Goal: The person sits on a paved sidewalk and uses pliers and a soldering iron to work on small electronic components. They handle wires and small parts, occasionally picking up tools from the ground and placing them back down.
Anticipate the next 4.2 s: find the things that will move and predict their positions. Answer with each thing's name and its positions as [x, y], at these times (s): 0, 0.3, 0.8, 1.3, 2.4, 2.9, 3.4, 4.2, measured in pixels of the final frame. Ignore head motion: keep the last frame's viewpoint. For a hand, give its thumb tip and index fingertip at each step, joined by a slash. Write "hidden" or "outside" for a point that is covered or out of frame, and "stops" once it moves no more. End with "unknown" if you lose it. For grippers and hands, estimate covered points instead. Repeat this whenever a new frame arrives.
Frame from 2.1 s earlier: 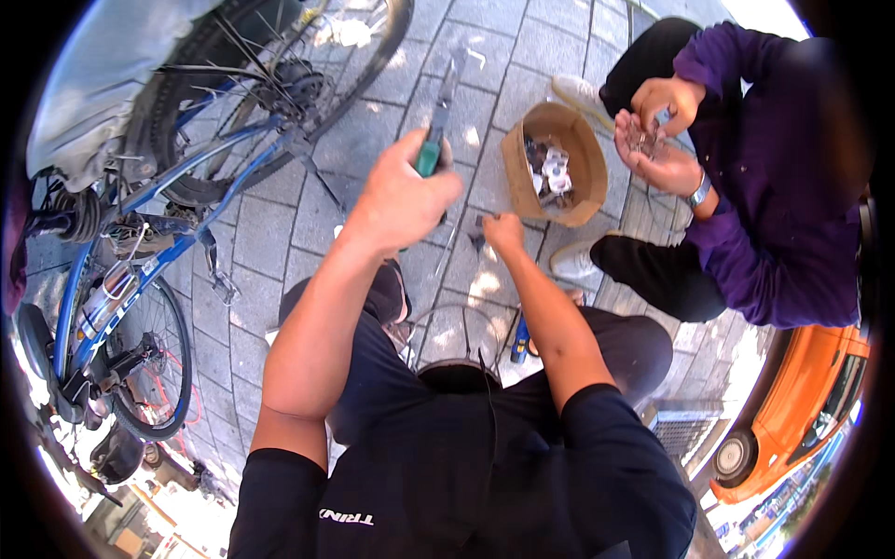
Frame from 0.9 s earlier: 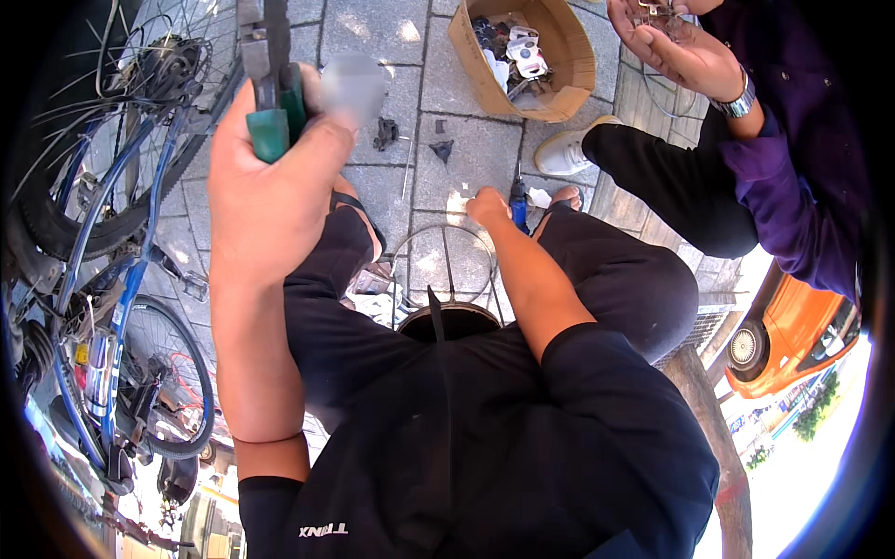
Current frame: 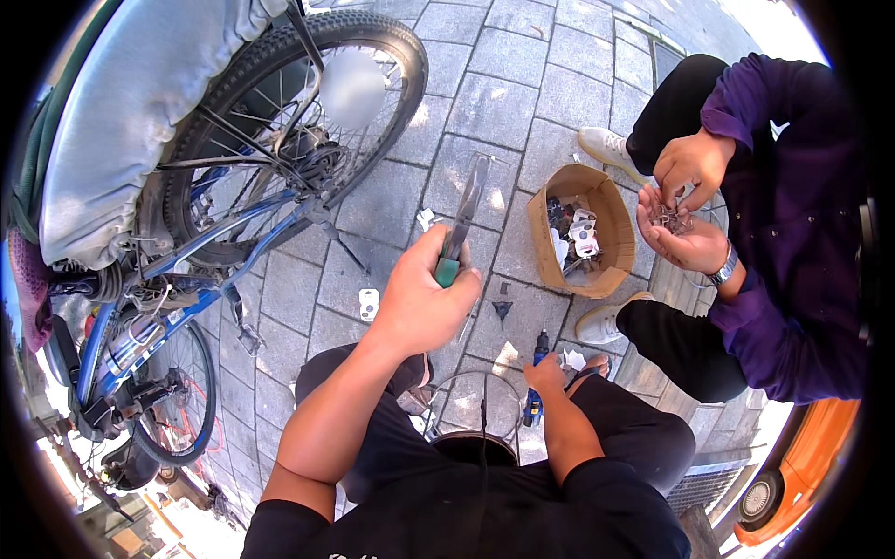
green-handled pliers: [459, 235] [467, 230] [468, 215] [458, 210] [445, 223] [428, 233] [429, 249] [428, 248]
blue electric screwdriver: [537, 380] [521, 368] hidden hidden hidden hidden hidden outside
left hand: [472, 275]/[460, 272] [481, 271]/[468, 265] [480, 261]/[471, 248] [471, 248]/[448, 239] [442, 259]/[425, 241] [405, 257]/[393, 245] [406, 275]/[395, 262] [407, 280]/[395, 262]
right hand: [529, 366]/[553, 359] [506, 329]/[516, 326] [542, 358]/[541, 339] [586, 371]/[549, 333] [561, 434]/[531, 352] [544, 432]/[551, 347] [553, 433]/[548, 359] [582, 419]/[551, 365]

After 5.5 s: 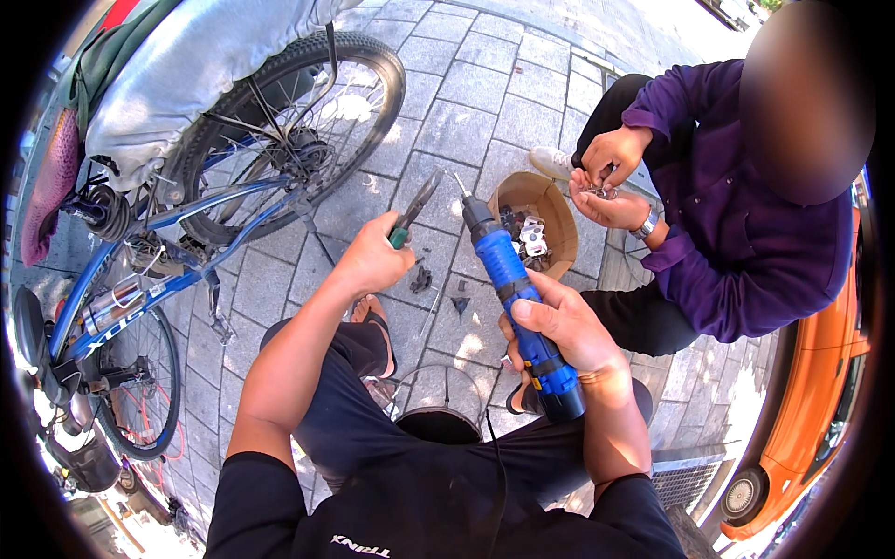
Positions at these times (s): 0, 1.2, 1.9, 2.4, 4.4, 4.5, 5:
green-handled pliers: [410, 217] [419, 240] [399, 246] [441, 261] hidden hidden hidden
blue electric screwdriver: [519, 302] [513, 321] [493, 343] [486, 360] outside hidden hidden
left hand: [411, 252]/[404, 243] [408, 267]/[401, 258] [397, 273]/[375, 267] [429, 280]/[413, 269] unknown
right hand: [519, 307]/[500, 281] [512, 309]/[508, 302] [473, 338]/[495, 331] [470, 372]/[496, 365] outside/[681, 553] outside unknown

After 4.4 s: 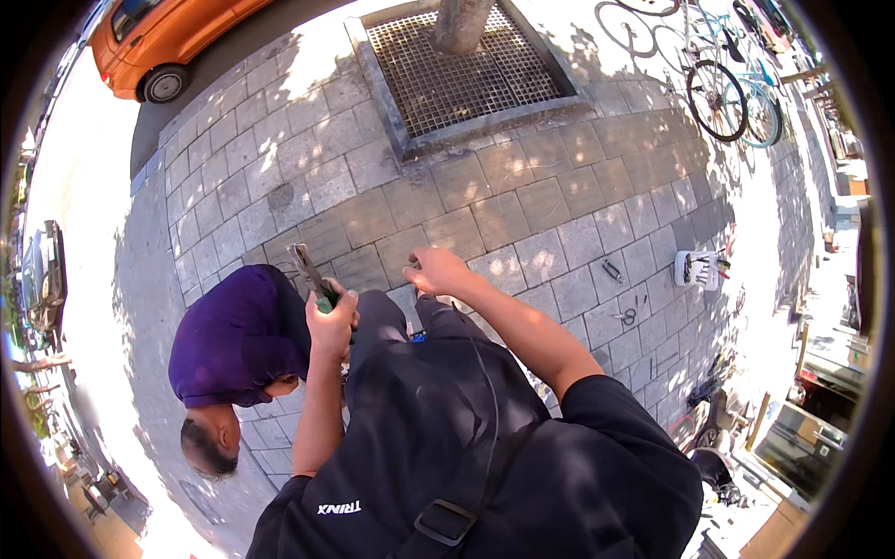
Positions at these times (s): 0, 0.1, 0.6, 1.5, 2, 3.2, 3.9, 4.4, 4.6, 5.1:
green-handled pliers: [316, 284] [345, 227] [457, 103] [691, 94] [744, 117] [784, 188] [796, 214] stops
left hand: [352, 292]/[341, 295] [379, 246]/[367, 246] [479, 128]/[471, 121] [689, 115]/[690, 107] [740, 127]/[740, 124] [783, 188]/[783, 187] [796, 204]/[795, 205] stops
right hand: [406, 273]/[414, 262] [435, 247]/[440, 241] [662, 239]/[653, 211] [799, 132]/[796, 131] [802, 72]/[798, 67] [807, 202]/[802, 203] [809, 231]/[806, 233] [805, 240]/[803, 235] stops

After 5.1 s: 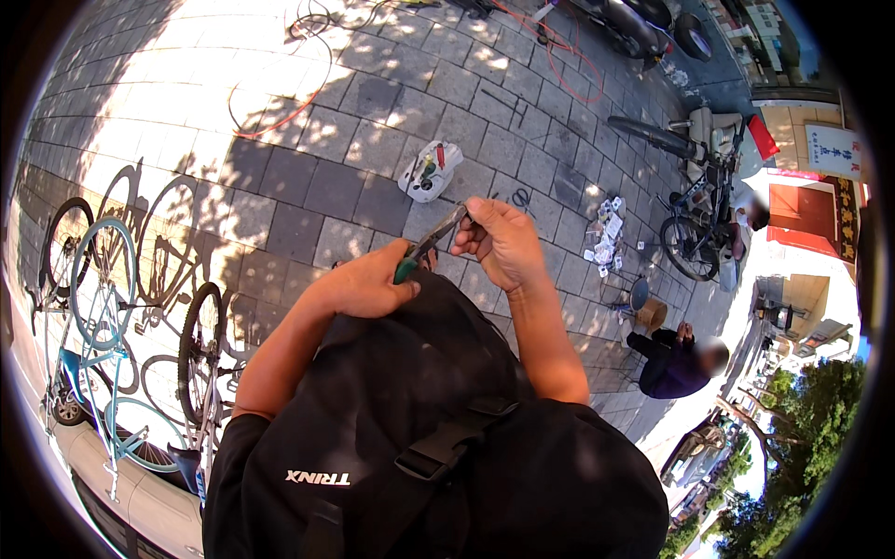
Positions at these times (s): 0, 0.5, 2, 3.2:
green-handled pliers: [421, 249] [421, 243] [276, 135] outside
left hand: [419, 288]/[417, 264] [421, 278]/[416, 270] [282, 162]/[282, 165] outside
right hand: [479, 199]/[469, 216] [472, 195]/[464, 210] [259, 150]/[275, 146] outside

